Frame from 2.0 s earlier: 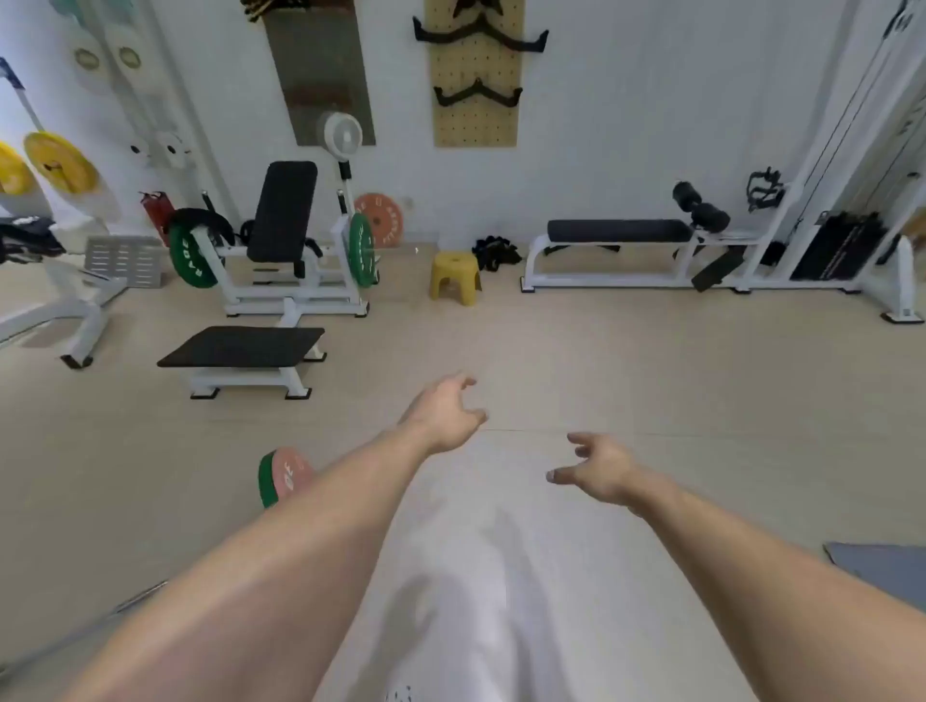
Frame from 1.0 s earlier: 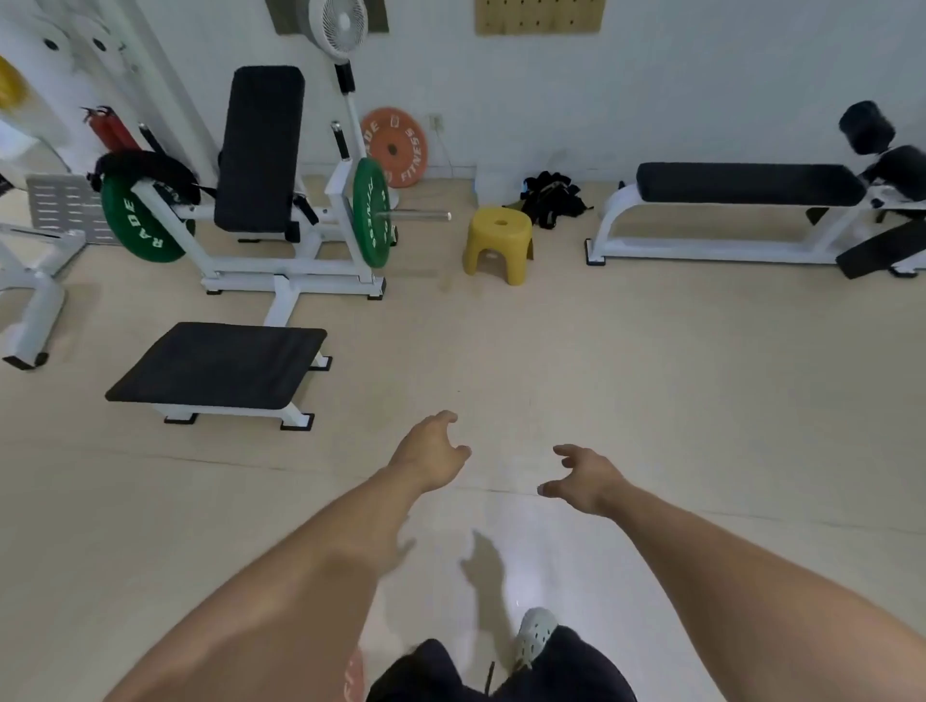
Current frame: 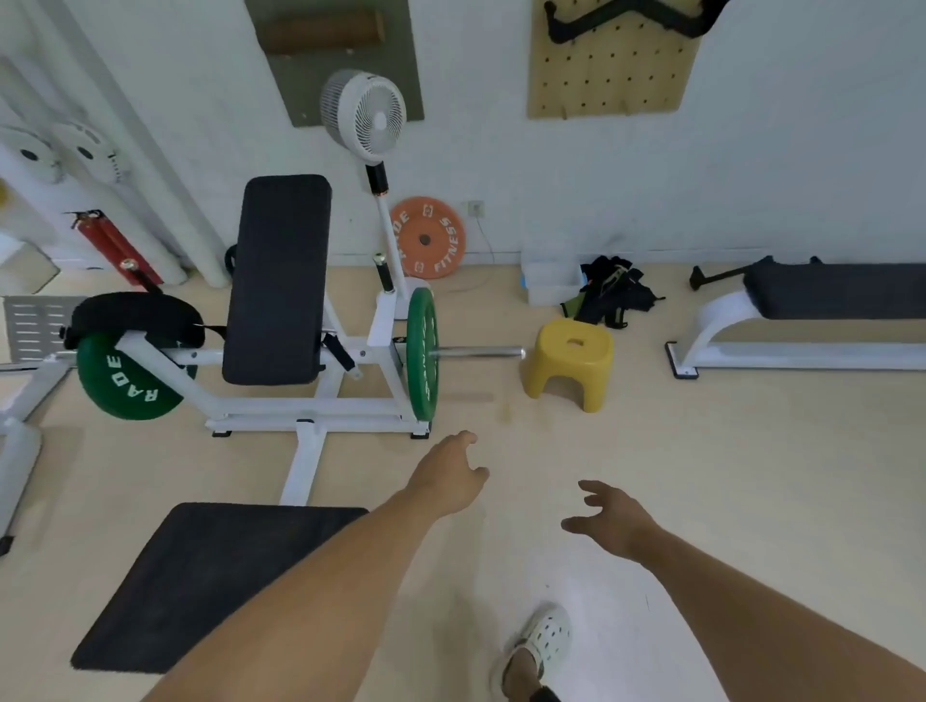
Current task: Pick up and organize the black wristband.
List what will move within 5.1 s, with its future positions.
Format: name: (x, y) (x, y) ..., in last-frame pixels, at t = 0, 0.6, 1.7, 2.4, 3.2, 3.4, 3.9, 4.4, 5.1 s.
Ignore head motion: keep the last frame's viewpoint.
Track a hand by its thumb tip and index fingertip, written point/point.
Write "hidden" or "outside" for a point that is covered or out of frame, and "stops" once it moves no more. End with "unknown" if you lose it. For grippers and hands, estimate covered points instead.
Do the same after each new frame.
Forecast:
black wrist wrap with white logo: hidden hidden hidden hidden hidden hidden (639, 236) (639, 236) (625, 285)
left hand: (484, 468)/(472, 436) (500, 289)/(496, 282) (660, 201)/(647, 200) (619, 173)/(605, 177) (633, 137)/(617, 141) (646, 135)/(633, 138) (655, 146)/(647, 148) (606, 203)/(606, 202) (593, 249)/(594, 244)
right hand: (563, 525)/(580, 486) (564, 336)/(581, 327) (698, 226)/(705, 231) (652, 184)/(655, 190) (654, 153)/(649, 157) (657, 150)/(653, 155) (677, 157)/(677, 161) (627, 229)/(631, 233) (608, 285)/(629, 290)

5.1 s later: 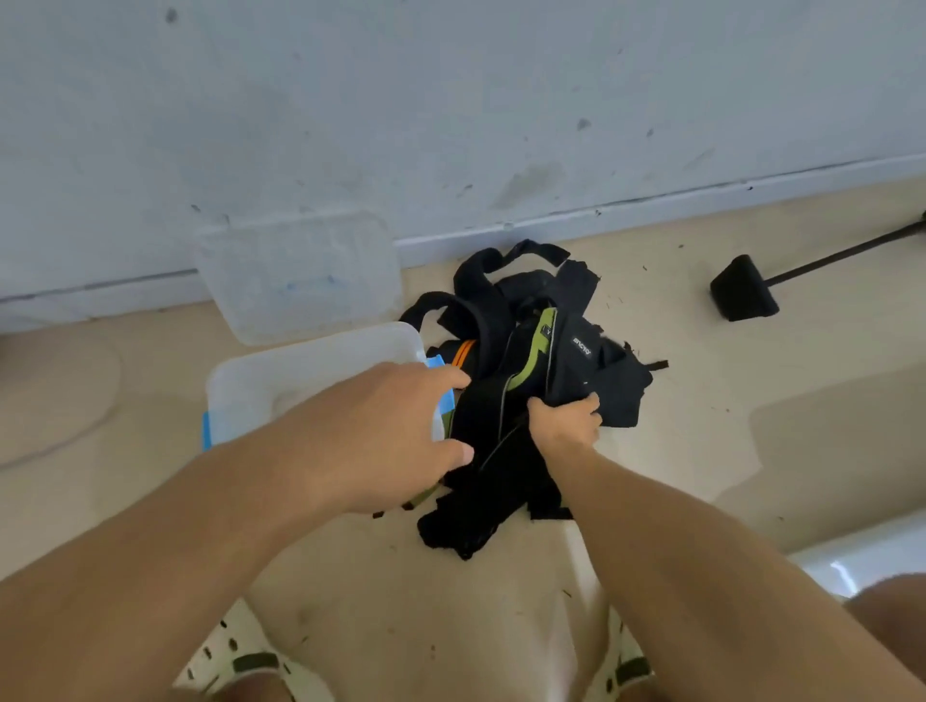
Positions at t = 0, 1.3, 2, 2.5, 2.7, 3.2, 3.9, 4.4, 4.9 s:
black wrist wrap with white logo: (574, 362) (372, 376) (411, 384) (423, 347) (418, 369) (358, 257) (410, 283) (403, 299) (414, 304)
black wrist wrap with white logo: (621, 388) (621, 388) (613, 396) (564, 304) (581, 204) (488, 285) (506, 295) (512, 299) (507, 316)
left hand: (473, 440)/(476, 366) (372, 351)/(360, 313) (404, 351)/(402, 260) (412, 318)/(402, 213) (394, 320)/(389, 259) (428, 247)/(408, 246) (392, 219)/(402, 151) (388, 254)/(403, 153) (403, 231)/(431, 209)
right hand: (532, 400)/(595, 399) (562, 380)/(583, 350) (581, 454)/(579, 446) (625, 296)/(597, 289) (720, 185)/(683, 152) (538, 268)/(558, 212) (494, 248)/(469, 246) (524, 288)/(488, 198) (493, 297)/(499, 172)

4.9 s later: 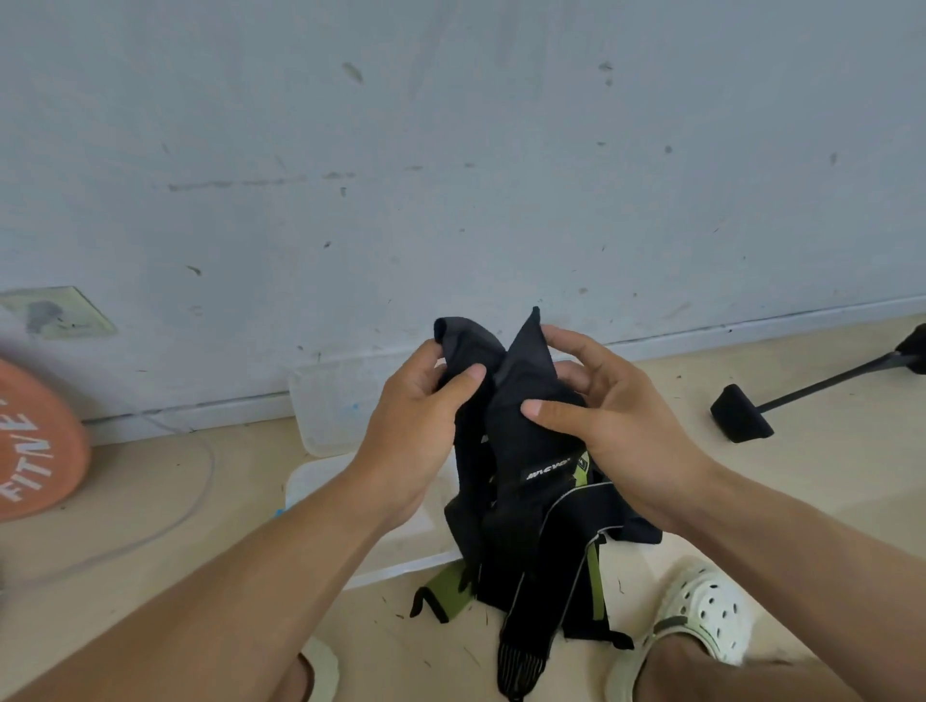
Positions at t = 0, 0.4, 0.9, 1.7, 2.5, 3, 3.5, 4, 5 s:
black wrist wrap with white logo: (472, 412) (486, 429) (475, 435) (488, 454) (506, 452) (480, 403) (479, 433) (503, 408) (457, 433)
black wrist wrap with white logo: (532, 427) (549, 452) (528, 473) (546, 471) (533, 477) (500, 492) (557, 453) (556, 455) (554, 473)
left hand: (477, 368)/(491, 357) (481, 367)/(493, 349) (483, 367)/(471, 369) (500, 409)/(487, 380) (545, 467)/(551, 436) (493, 407)/(497, 392) (458, 366)/(454, 369) (493, 374)/(481, 369) (439, 352)/(431, 347)
right hand: (527, 404)/(528, 339) (535, 382)/(520, 382) (525, 393)/(506, 394) (572, 375)/(556, 355) (547, 380)/(552, 366) (485, 438)/(511, 439) (557, 386)/(561, 392) (518, 383)/(504, 385) (497, 435)/(494, 446)

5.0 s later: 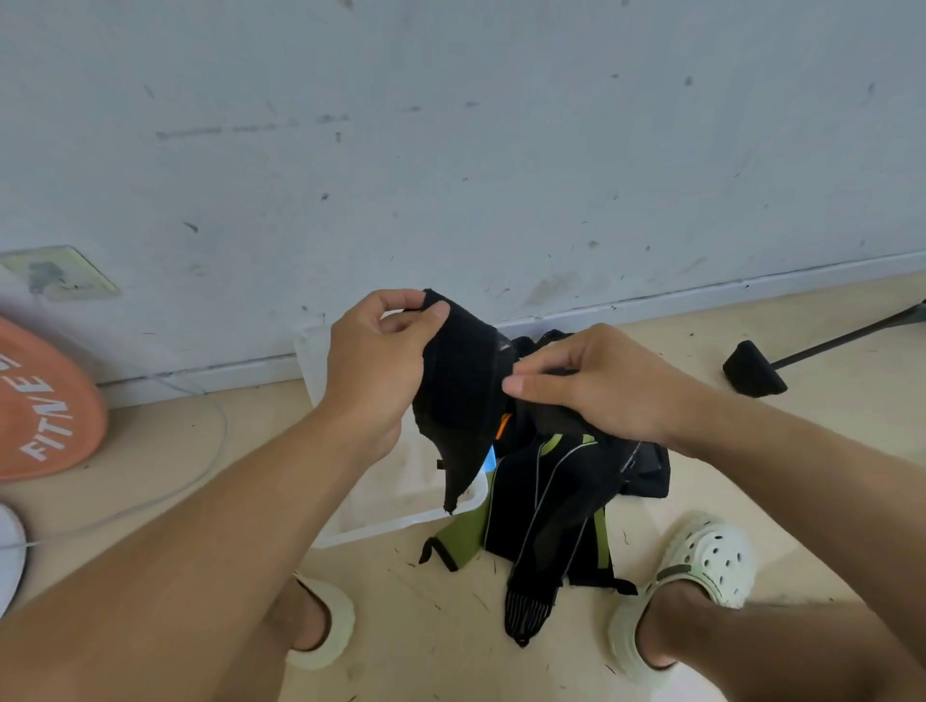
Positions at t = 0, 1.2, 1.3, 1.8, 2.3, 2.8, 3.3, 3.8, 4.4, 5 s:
black wrist wrap with white logo: (460, 384) (474, 360) (473, 366) (482, 364) (487, 336) (501, 343) (482, 352) (484, 436) (474, 484) (500, 486)
black wrist wrap with white logo: (557, 417) (523, 425) (524, 424) (525, 426) (524, 409) (533, 409) (522, 409) (510, 407) (528, 438) (558, 402)
left hand: (440, 300)/(432, 296) (470, 337)/(477, 325) (471, 349)/(478, 327) (482, 343)/(493, 339) (496, 349)/(525, 326) (502, 342)/(533, 335) (508, 346)/(520, 342) (506, 328)/(496, 380) (491, 318)/(479, 407) (547, 349)/(538, 341)
right hand: (500, 384)/(497, 394) (528, 369)/(523, 323) (529, 372)/(527, 320) (524, 358)/(526, 357) (535, 333)/(536, 328) (539, 328)/(542, 328) (551, 314)/(563, 291) (541, 350)/(523, 344) (504, 378)/(549, 410) (551, 330)/(536, 358)

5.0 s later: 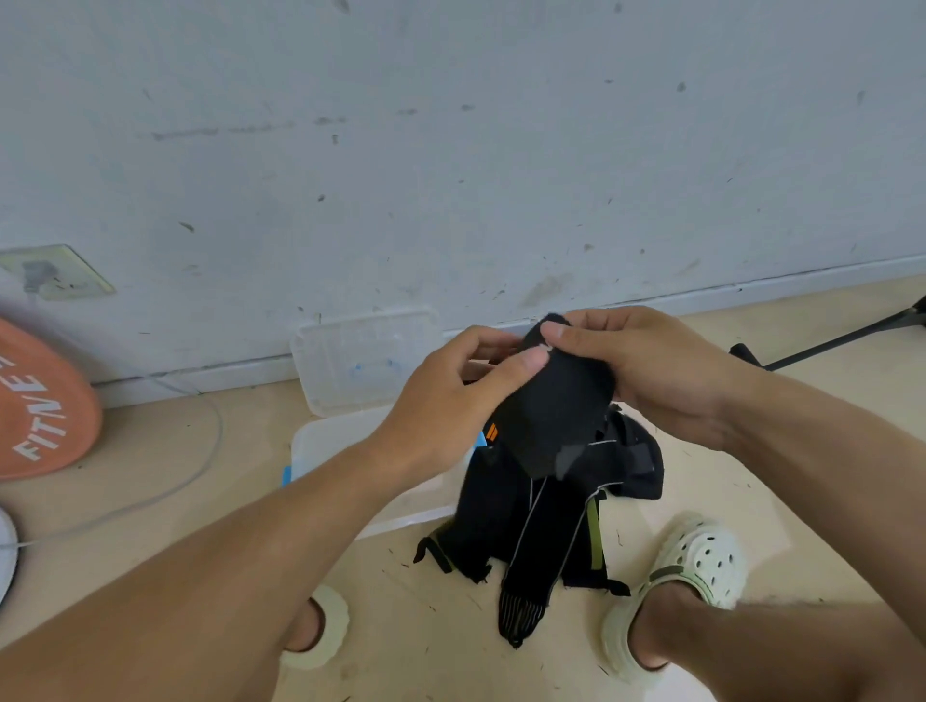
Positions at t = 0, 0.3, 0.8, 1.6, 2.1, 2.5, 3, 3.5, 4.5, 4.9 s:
black wrist wrap with white logo: (492, 485) (500, 468) (496, 429) (513, 425) (513, 431) (513, 439) (506, 448) (510, 446) (508, 453) (500, 449)
black wrist wrap with white logo: (550, 402) (536, 381) (515, 400) (534, 382) (533, 391) (538, 404) (525, 413) (532, 407) (522, 413) (514, 402)
left hand: (539, 350)/(531, 342) (514, 349)/(516, 352) (495, 323)/(518, 343) (505, 341)/(530, 346) (496, 334)/(535, 343) (509, 332)/(544, 349) (505, 361)/(523, 349) (516, 351)/(533, 355) (509, 345)/(521, 338) (499, 330)/(521, 320)
right hand: (543, 331)/(529, 358) (551, 351)/(521, 320) (535, 392)/(519, 330) (546, 308)/(543, 291) (532, 336)/(531, 312) (529, 347)/(544, 348) (530, 347)/(533, 357) (543, 360)/(543, 326) (544, 365)/(540, 346) (542, 374)/(525, 325)

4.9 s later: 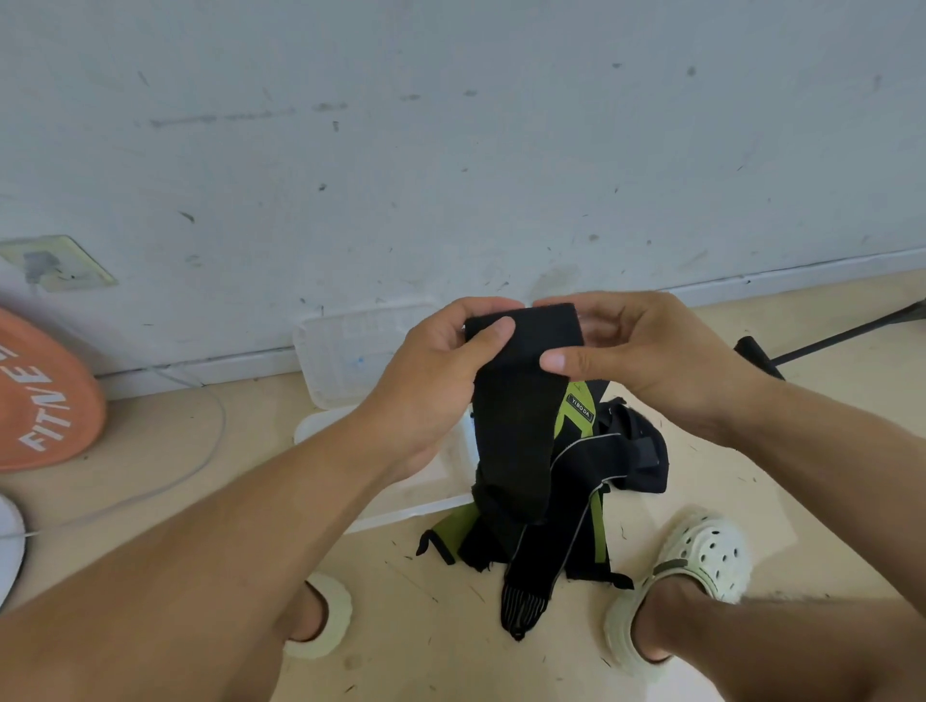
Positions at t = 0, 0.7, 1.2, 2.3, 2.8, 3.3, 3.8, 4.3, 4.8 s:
black wrist wrap with white logo: (503, 441) (493, 441) (497, 437) (500, 434) (500, 442) (497, 442) (486, 443) (495, 432) (486, 435)
black wrist wrap with white logo: (518, 394) (510, 397) (515, 393) (520, 388) (527, 392) (522, 388) (519, 385) (520, 393) (509, 377)
left hand: (503, 321)/(525, 310) (480, 310)/(506, 295) (522, 323)/(514, 309) (518, 339)/(511, 311) (520, 321)/(527, 322) (511, 333)/(513, 323) (516, 329)/(516, 303) (507, 299)/(523, 311) (505, 318)/(492, 288)
right hand: (547, 365)/(530, 316) (526, 352)/(559, 341) (538, 345)/(539, 311) (544, 339)/(533, 317) (547, 340)/(544, 309) (542, 360)/(536, 309) (542, 338)/(531, 306) (537, 348)/(532, 307) (535, 304)/(503, 302)

